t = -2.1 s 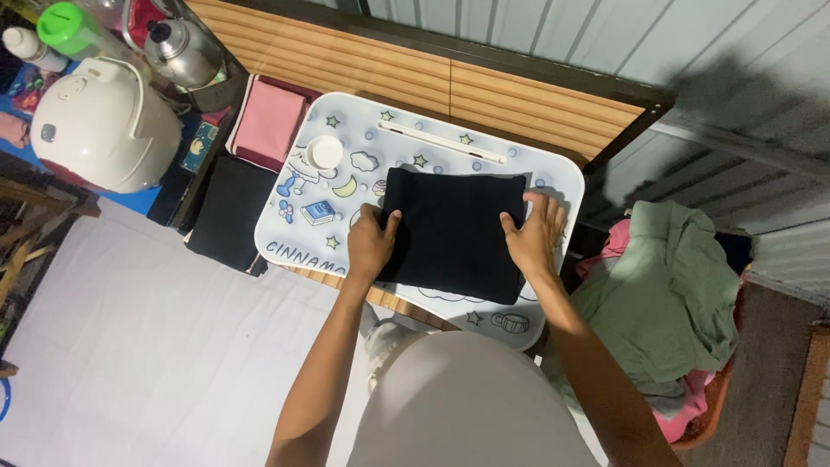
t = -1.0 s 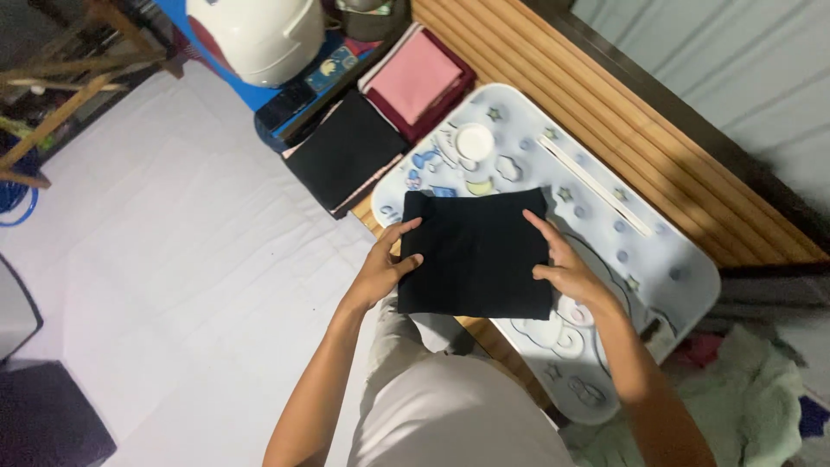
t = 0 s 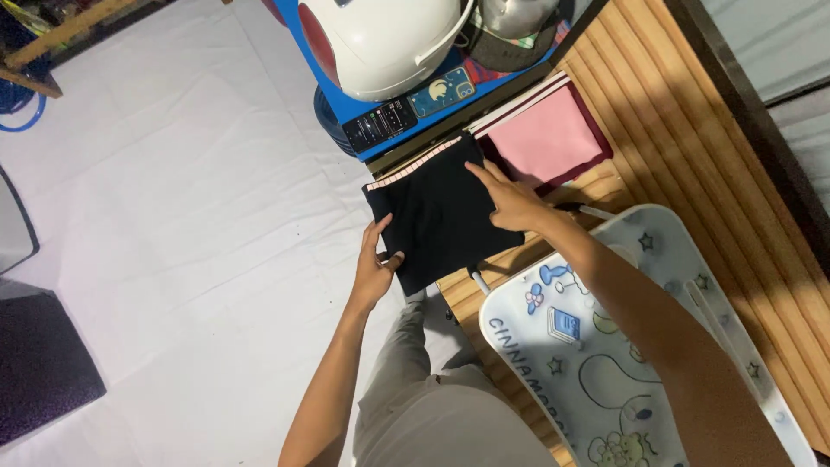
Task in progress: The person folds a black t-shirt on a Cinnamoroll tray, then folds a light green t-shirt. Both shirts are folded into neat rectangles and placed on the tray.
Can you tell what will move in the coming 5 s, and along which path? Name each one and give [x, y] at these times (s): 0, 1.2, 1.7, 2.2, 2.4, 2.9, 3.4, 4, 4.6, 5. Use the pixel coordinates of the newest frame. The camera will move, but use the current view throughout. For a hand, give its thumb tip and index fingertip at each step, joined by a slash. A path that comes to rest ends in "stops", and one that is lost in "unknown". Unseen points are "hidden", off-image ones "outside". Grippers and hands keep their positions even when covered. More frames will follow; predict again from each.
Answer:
left hand: [401, 256]/[392, 214] [429, 242]/[396, 201] [539, 335]/[541, 292] outside/[652, 442] outside/[663, 455] outside outside outside outside outside
right hand: [498, 217]/[469, 166] [491, 214]/[466, 162] [573, 316]/[596, 276] outside outside outside outside outside outside outside

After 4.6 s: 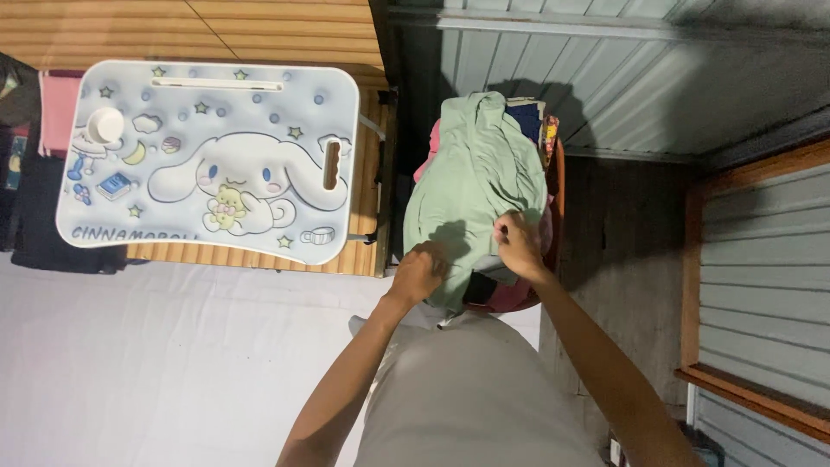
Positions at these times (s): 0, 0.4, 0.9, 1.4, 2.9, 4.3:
light green t-shirt: [475, 188] [463, 196] [387, 230] [304, 272] [53, 367] [15, 295]
left hand: [452, 261]/[444, 253] [458, 247]/[461, 227] [329, 226]/[336, 206] [229, 303]/[224, 258] outside outside
right hand: [496, 233]/[498, 231] [499, 206]/[497, 202] [438, 239]/[426, 213] [261, 273]/[280, 282] [20, 331]/outside outside

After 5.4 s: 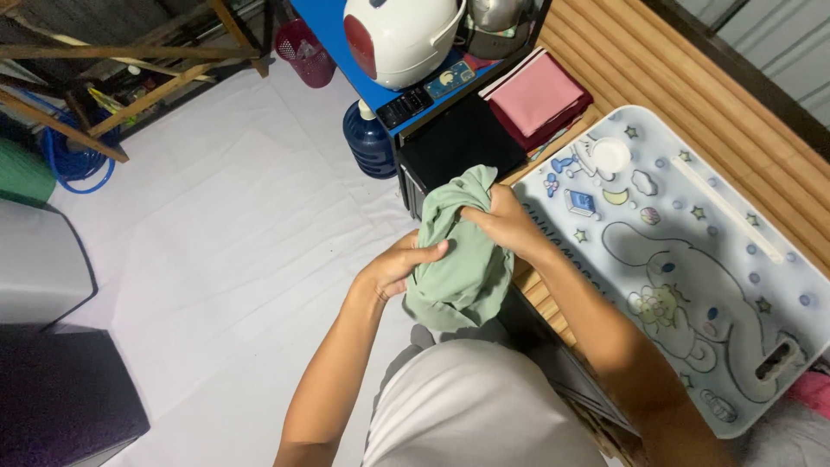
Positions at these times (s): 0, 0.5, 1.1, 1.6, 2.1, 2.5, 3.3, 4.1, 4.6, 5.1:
light green t-shirt: [460, 253] [502, 243] [543, 208] [550, 190] [577, 145] [583, 151] [524, 231] [522, 255] [521, 236] [495, 262]
left hand: [448, 248]/[457, 235] [496, 233]/[496, 213] [421, 181]/[442, 180] [329, 208]/[347, 192] [488, 223]/[498, 248] [482, 220]/[487, 229] [532, 230]/[528, 186] [505, 221]/[518, 219] [487, 251]/[494, 256] [505, 238]/[507, 224]
right hand: [459, 213]/[458, 204] [551, 196]/[543, 206] [676, 149]/[652, 129] [719, 157]/[688, 120] [605, 201]/[617, 99] [614, 180]/[634, 90] [531, 230]/[537, 203] [521, 240]/[515, 227] [539, 174]/[547, 158] [492, 273]/[481, 259]

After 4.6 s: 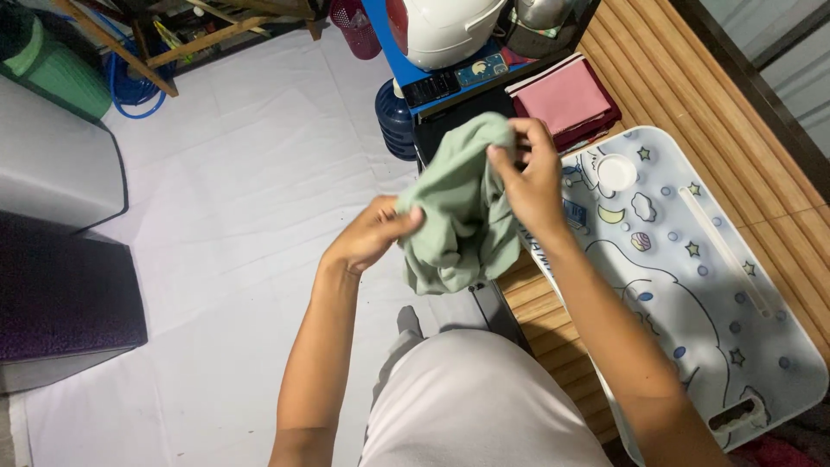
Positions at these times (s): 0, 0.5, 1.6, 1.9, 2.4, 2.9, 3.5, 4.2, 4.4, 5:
light green t-shirt: [460, 208] [441, 234] [436, 210] [441, 197] [415, 217] [422, 226] [451, 201] [428, 194] [423, 192] [390, 117]
left hand: [422, 215]/[430, 221] [442, 205]/[453, 196] [345, 193]/[343, 183] [345, 178]/[341, 183] [416, 193]/[415, 183] [401, 197]/[404, 194] [369, 217]/[352, 213] [315, 207]/[308, 197] [288, 198]/[287, 162] [205, 110]/[205, 90]
right hand: [490, 152]/[499, 137] [443, 249]/[436, 233] [561, 191]/[545, 136] [593, 155]/[607, 116] [459, 206]/[460, 178] [455, 182]/[441, 178] [556, 105]/[549, 115] [530, 115]/[535, 101] [542, 109]/[540, 104] [600, 11]/[604, 17]

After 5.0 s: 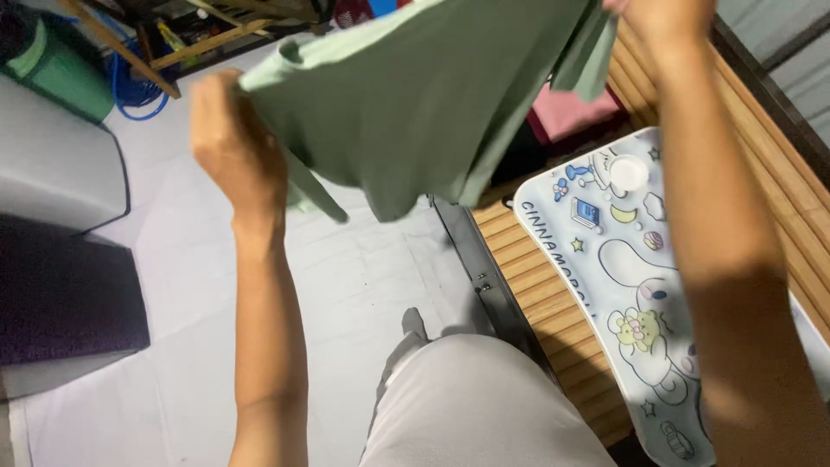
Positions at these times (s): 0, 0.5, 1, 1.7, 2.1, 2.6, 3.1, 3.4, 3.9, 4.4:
light green t-shirt: [421, 104] [658, 152] [694, 241] [677, 265] [670, 244] [663, 230] [681, 256] [677, 275] [679, 276] [697, 258]
left hand: [243, 98]/[245, 77] [584, 250]/[580, 255] [703, 416]/[680, 409] [584, 240]/[605, 234] [495, 159]/[492, 166] [475, 174]/[469, 178] [544, 152]/[540, 147] [592, 144]/[589, 131] [601, 150]/[606, 144] [630, 99]/[624, 98]
right hand: outside/[632, 0] outside outside [805, 307]/[810, 283] [602, 230]/[620, 201] [581, 196]/[587, 191] [558, 247]/[566, 247] [595, 221]/[592, 221] [588, 167]/[600, 161] [649, 111]/[641, 100]

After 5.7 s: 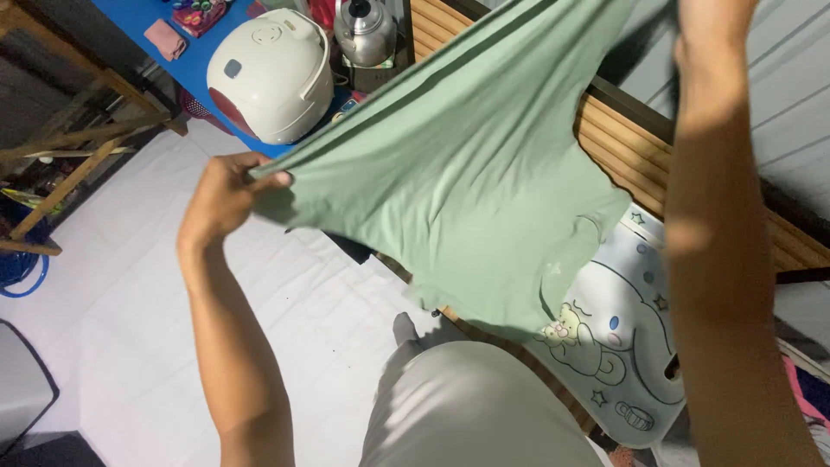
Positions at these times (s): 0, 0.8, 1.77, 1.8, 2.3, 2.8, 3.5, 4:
light green t-shirt: [480, 175] [451, 188] [465, 191] [465, 191] [475, 197] [482, 197] [454, 185] [406, 167]
left hand: [288, 183]/[282, 179] [242, 154]/[246, 166] [459, 283]/[446, 290] [469, 289]/[456, 292] [513, 316]/[508, 307] [496, 291]/[490, 285] [426, 269]/[431, 262] [334, 255]/[340, 248]
right hand: [573, 5]/outside [536, 17]/outside [604, 173]/[610, 186] [603, 179]/[615, 189] [602, 194]/[601, 176] [600, 204]/[594, 194] [600, 149]/[592, 141] [511, 91]/[494, 82]

